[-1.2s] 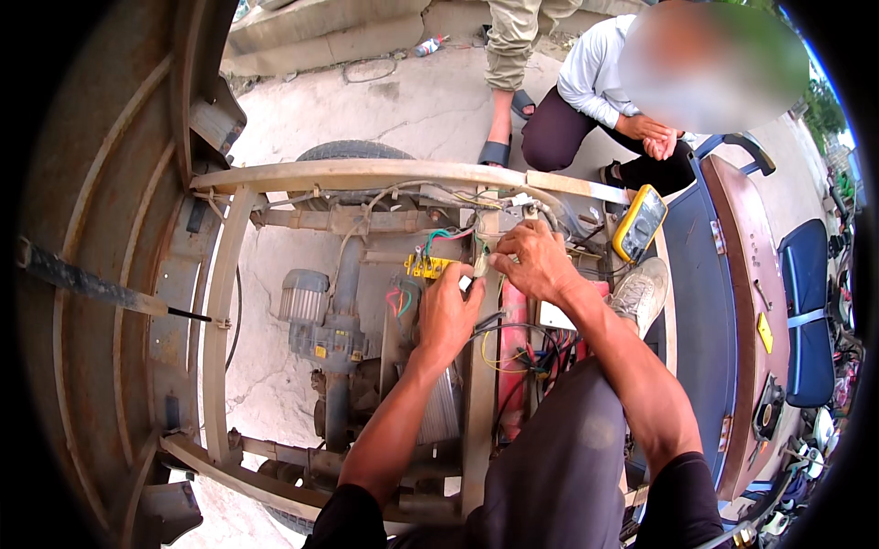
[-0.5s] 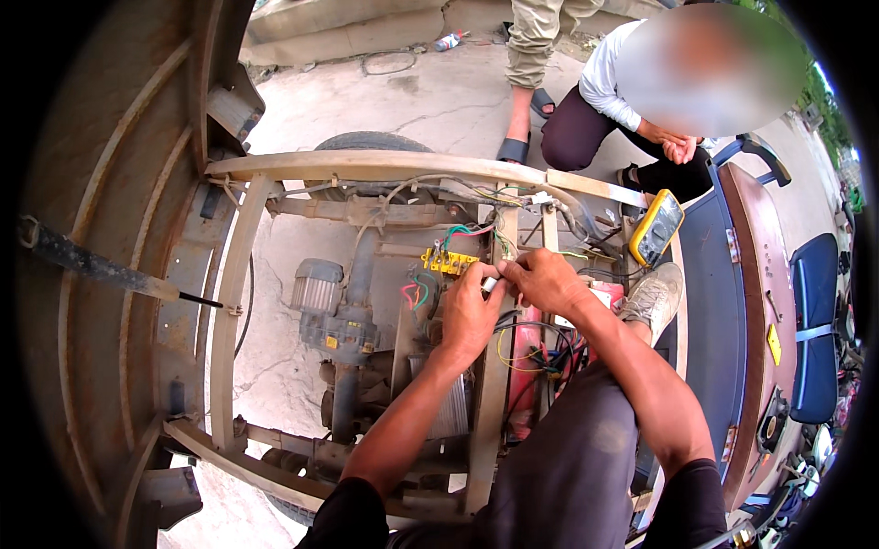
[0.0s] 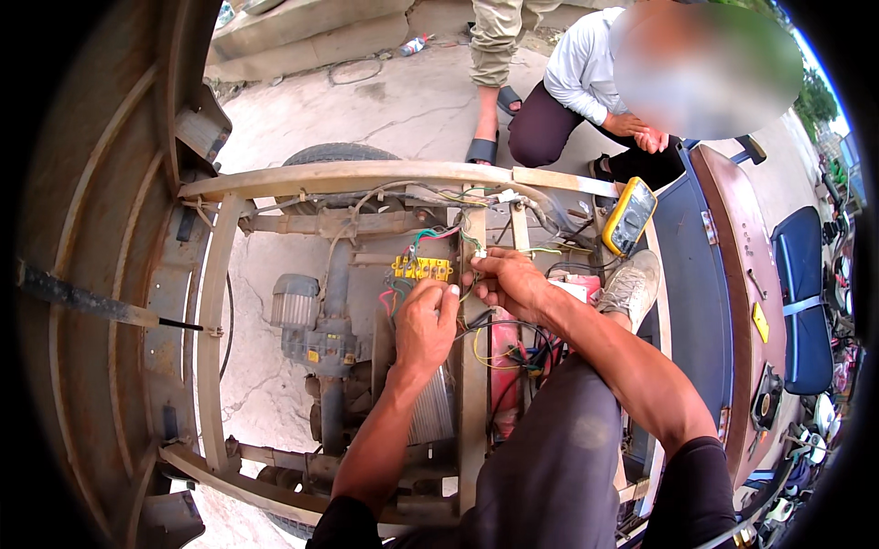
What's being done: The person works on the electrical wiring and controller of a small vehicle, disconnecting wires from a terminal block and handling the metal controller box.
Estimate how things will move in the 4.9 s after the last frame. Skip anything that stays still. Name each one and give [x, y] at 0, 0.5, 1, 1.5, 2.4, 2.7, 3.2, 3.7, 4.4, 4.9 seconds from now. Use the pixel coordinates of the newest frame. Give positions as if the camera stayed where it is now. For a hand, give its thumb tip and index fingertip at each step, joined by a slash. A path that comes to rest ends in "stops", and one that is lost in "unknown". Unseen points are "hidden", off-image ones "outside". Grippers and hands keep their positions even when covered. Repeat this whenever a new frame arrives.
white multi-wire connector: [478, 259] [471, 261] hidden hidden [474, 258] [484, 257] hidden hidden [473, 256] [462, 274]
left hand: [454, 289]/[446, 298] [450, 267]/[462, 250] [472, 273]/[484, 258] [475, 274]/[483, 259] [468, 262]/[471, 253] [480, 279]/[492, 247] [482, 282]/[483, 264] [480, 281]/[484, 265] [463, 269]/[472, 251] [434, 305]/[411, 291]
right hand: [475, 260]/[470, 265] [482, 260]/[471, 268] [491, 268]/[487, 280] [489, 266]/[491, 285] [496, 262]/[496, 276] [504, 261]/[499, 275] [495, 266]/[496, 286] [495, 259]/[489, 280] [499, 258]/[492, 276] [497, 294]/[496, 285]

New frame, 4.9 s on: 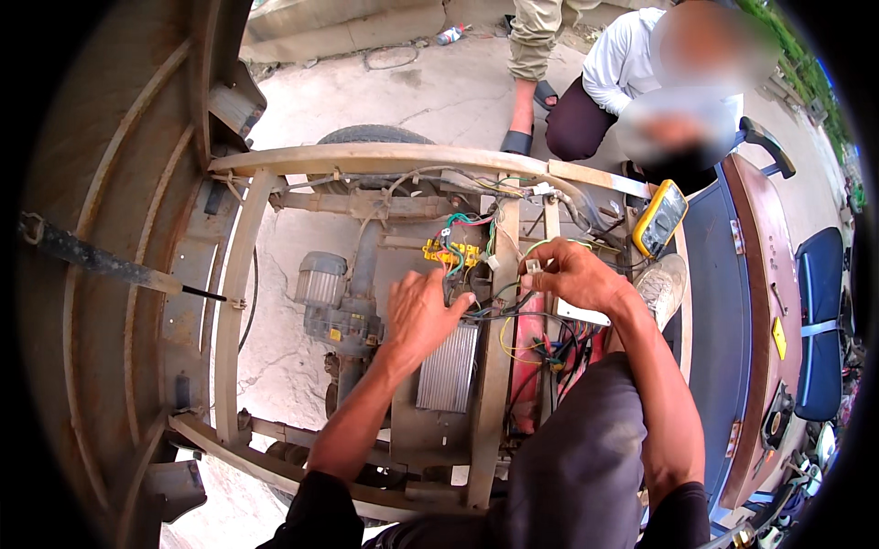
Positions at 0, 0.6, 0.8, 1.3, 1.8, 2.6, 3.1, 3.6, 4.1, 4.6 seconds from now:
ribbed metal controller box with wires: [448, 366] [451, 386] [454, 394] [447, 419] [437, 434] [436, 439] [427, 406] [436, 365] [453, 404] [548, 476]
white connector with green and yellow wires: [532, 266] [529, 284] [527, 273] [522, 291] [526, 264] [526, 264] [526, 264] [526, 264] [526, 264] hidden
left hand: [463, 292]/[440, 276] [430, 308]/[424, 292] [433, 322]/[424, 309] [419, 368]/[403, 341] [400, 396]/[381, 385] [390, 380]/[381, 360] [373, 357]/[373, 333] [380, 317]/[380, 297] [354, 360]/[349, 331] [516, 443]/[487, 361]
right hand: [527, 285]/[526, 275] [534, 294]/[529, 286] [527, 291]/[521, 285] [528, 309]/[515, 295] [647, 270]/[639, 255] [560, 446]/[576, 420] [485, 387]/[501, 336] [476, 375]/[484, 345] [470, 408]/[494, 354] [514, 469]/[536, 390]

